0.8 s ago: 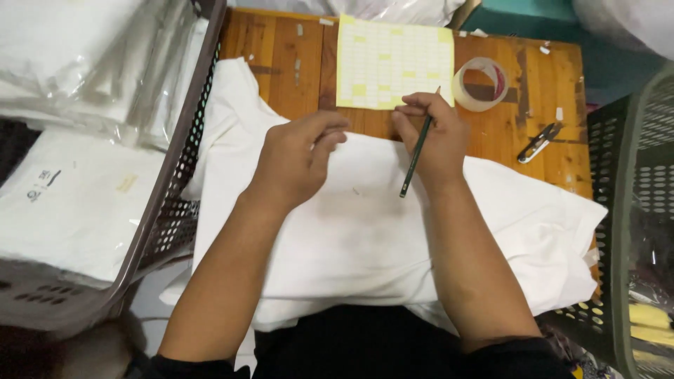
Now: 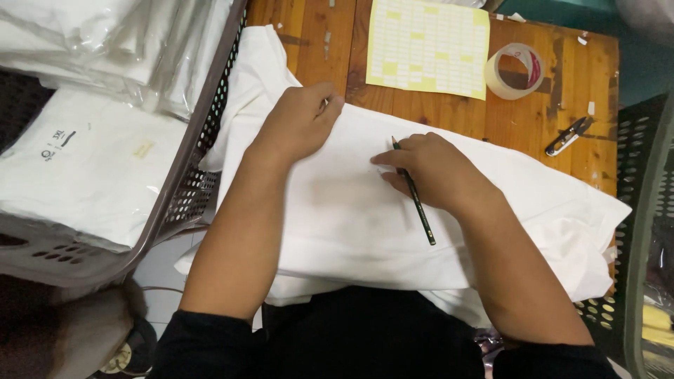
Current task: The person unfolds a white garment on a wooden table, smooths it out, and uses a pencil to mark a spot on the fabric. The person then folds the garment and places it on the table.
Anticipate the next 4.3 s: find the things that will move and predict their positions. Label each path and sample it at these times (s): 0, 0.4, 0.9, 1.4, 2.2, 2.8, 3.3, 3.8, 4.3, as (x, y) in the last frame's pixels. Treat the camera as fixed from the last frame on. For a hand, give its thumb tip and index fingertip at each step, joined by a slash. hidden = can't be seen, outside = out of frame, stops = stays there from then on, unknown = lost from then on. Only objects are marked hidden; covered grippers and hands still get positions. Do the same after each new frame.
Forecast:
dark green pencil: (414, 193) (410, 190) (390, 164) (378, 160) (383, 165) (636, 74) (551, 85) (550, 91) (550, 91)
white T-shirt: (379, 205) (379, 205) (379, 205) (379, 205) (379, 205) (379, 205) (379, 205) (379, 205) (392, 213)
left hand: (336, 97)/(332, 116) (326, 103)/(331, 114) (324, 117)/(333, 120) (322, 117)/(332, 117) (323, 116)/(331, 115) (332, 124)/(336, 113) (337, 124)/(339, 114) (262, 217)/(259, 222) (253, 232)/(259, 240)
right hand: (389, 173)/(377, 162) (386, 179)/(381, 173) (365, 155)/(370, 153) (361, 155)/(362, 149) (366, 163)/(356, 147) (612, 68)/(593, 78) (554, 96)/(570, 92) (591, 235)/(589, 223) (564, 248)/(554, 243)

